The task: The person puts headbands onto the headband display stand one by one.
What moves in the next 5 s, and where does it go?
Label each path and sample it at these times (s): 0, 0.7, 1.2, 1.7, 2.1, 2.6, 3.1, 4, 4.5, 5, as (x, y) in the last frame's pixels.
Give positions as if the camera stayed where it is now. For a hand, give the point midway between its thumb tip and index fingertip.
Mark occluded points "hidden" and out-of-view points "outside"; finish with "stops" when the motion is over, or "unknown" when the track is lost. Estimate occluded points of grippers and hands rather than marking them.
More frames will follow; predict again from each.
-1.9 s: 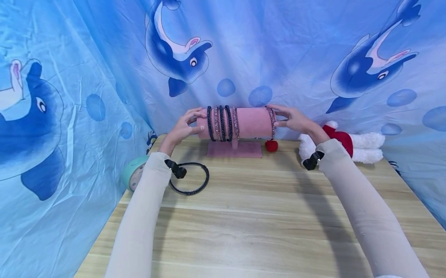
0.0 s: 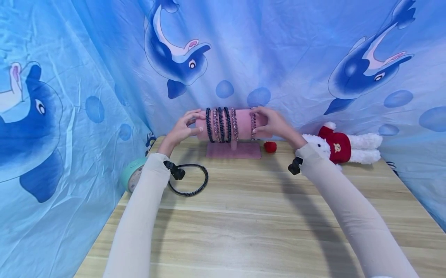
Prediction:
pink sparkly beaded headband: (253, 124) (244, 124) stops
black toothed headband: (188, 181) (188, 181) (188, 181) (188, 181) (188, 181) (188, 181) (188, 181) (191, 180) (206, 182) (213, 187)
right hand: (249, 122) (240, 122) (238, 122) (238, 121) (238, 124) (227, 145) (207, 177) (205, 188) (211, 196) (221, 198)

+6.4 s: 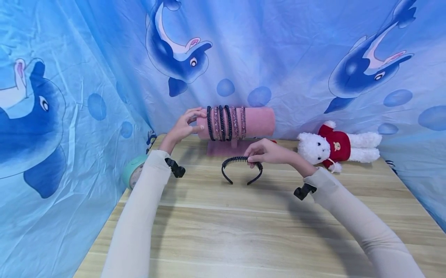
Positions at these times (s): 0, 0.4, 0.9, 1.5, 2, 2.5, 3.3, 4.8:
black toothed headband: (242, 167) (255, 162) (276, 154) (293, 139) (291, 131) (288, 125) (278, 119) (273, 121)
right hand: (244, 161) (256, 153) (278, 142) (299, 128) (298, 120) (291, 115) (276, 112) (272, 114)

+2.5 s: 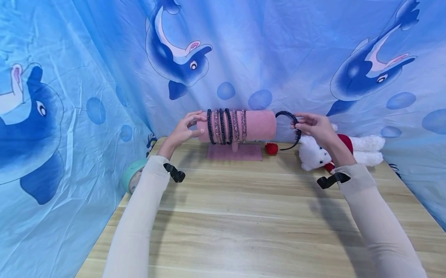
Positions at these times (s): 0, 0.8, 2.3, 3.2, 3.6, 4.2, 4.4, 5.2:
black toothed headband: (289, 128) (280, 122) (274, 124) (271, 125) (267, 125) (256, 125) (255, 125) (250, 126)
right hand: (293, 118) (277, 115) (273, 117) (267, 118) (263, 119) (253, 121) (251, 121) (247, 121)

